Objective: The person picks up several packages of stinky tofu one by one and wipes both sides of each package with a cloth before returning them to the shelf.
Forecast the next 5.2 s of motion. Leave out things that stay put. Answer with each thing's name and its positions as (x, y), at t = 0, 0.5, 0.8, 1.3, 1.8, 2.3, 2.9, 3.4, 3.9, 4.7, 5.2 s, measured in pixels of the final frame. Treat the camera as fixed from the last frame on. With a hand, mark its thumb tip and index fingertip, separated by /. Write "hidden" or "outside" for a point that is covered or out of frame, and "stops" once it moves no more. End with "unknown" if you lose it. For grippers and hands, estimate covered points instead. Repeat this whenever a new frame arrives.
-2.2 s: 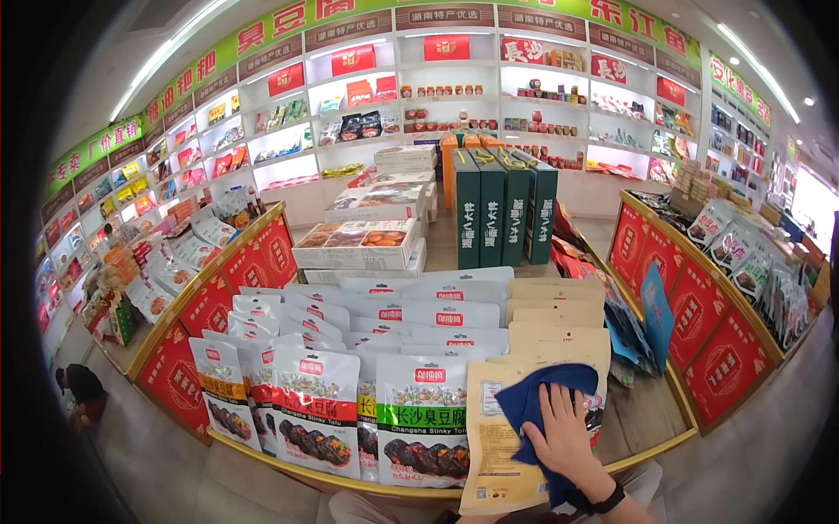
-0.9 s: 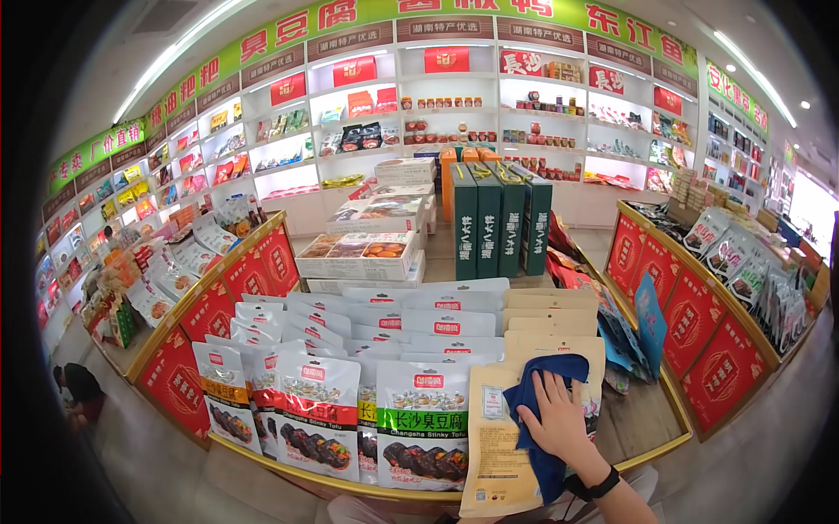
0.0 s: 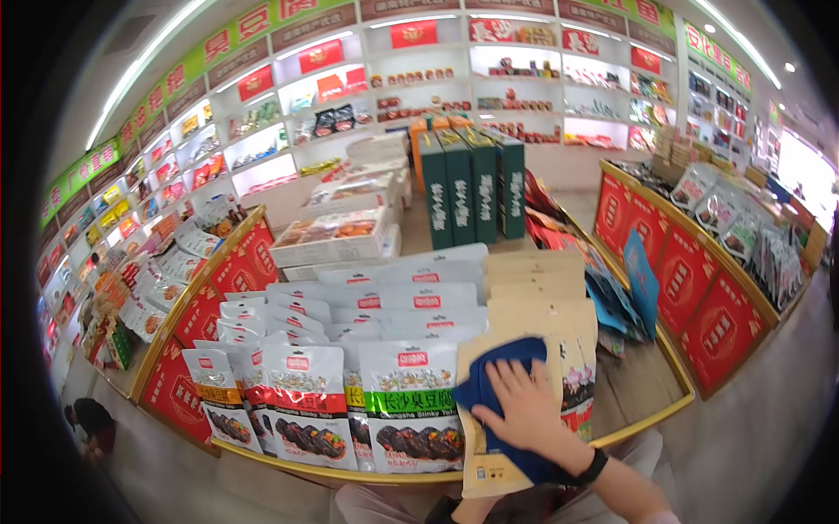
dark blue cloth: (509, 393) (606, 367) (667, 359) stops
tan stinky tofu package: (505, 417) (532, 412) (578, 405) (723, 370) (698, 429) (693, 432) (692, 255) (603, 341) (592, 323) stops
tan stinky tofu package: hidden hidden hidden hidden hidden hidden hidden hidden hidden (579, 359) (640, 327)
bunch of tan stinky tofu packages: (577, 373) (577, 373) (577, 373) (577, 373) (560, 387) (568, 389) (614, 415) (616, 414) (619, 399) (610, 407) (595, 399)
left hand: (485, 441)/(509, 430) (471, 447)/(498, 431) (492, 451)/(518, 430) (620, 456)/(609, 415) (544, 311)/(511, 286) (560, 332)/(535, 310) (572, 391)/(558, 383) (566, 407)/(557, 396) (557, 387)/(574, 367) (542, 403)/(567, 388) (545, 378)/(555, 367)
right hand: (479, 410)/(498, 366) (605, 358)/(621, 334) (606, 400)/(617, 375) (625, 446)/(607, 433) (665, 452)/(651, 456) (669, 452)/(658, 455) (708, 275)/(698, 267) (571, 378)/(563, 367) (574, 362)/(571, 357) (593, 354)/(575, 355) (677, 334)/(667, 335)

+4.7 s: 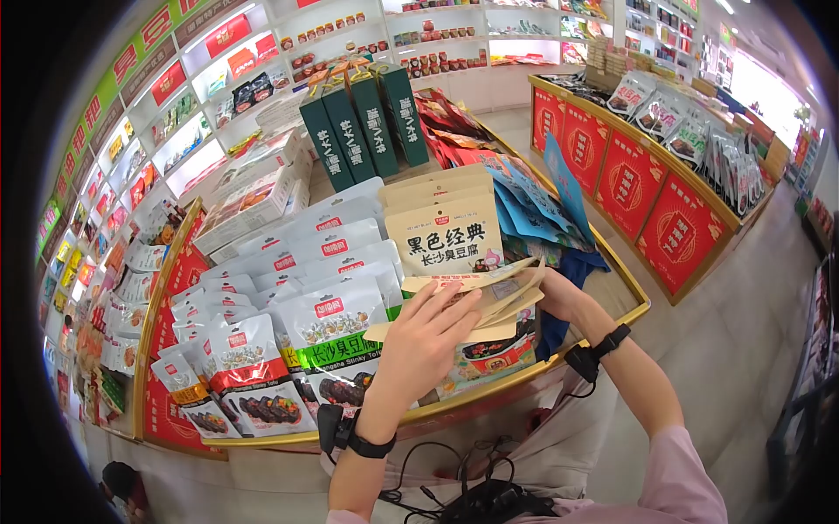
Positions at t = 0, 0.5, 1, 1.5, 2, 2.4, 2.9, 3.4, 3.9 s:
dark blue cloth: (570, 272) (570, 272) (570, 272) (570, 272) (570, 272) (570, 272) (570, 272) (536, 302) (436, 353)
tan stinky tofu package: (505, 278) (563, 236) (619, 279) (609, 303) (585, 333) (580, 353) (434, 337) (459, 349) (450, 334)
bunch of tan stinky tofu packages: (488, 338) (476, 327) (477, 312) (480, 312) (442, 297) stops
left hand: (451, 333)/(475, 313) (452, 305)/(460, 292) (461, 287)/(456, 246) (463, 301)/(464, 249) (483, 366)/(455, 306) (490, 418)/(467, 355) (442, 391)/(428, 364) (422, 369)/(439, 369) (417, 366)/(440, 371)
right hand: (518, 270)/(501, 274) (609, 239)/(598, 241) (667, 302)/(657, 296) (651, 324)/(642, 319) (643, 357)/(633, 350) (639, 366)/(627, 356) (548, 327)/(553, 311) (574, 321)/(573, 318) (453, 408)/(450, 384)

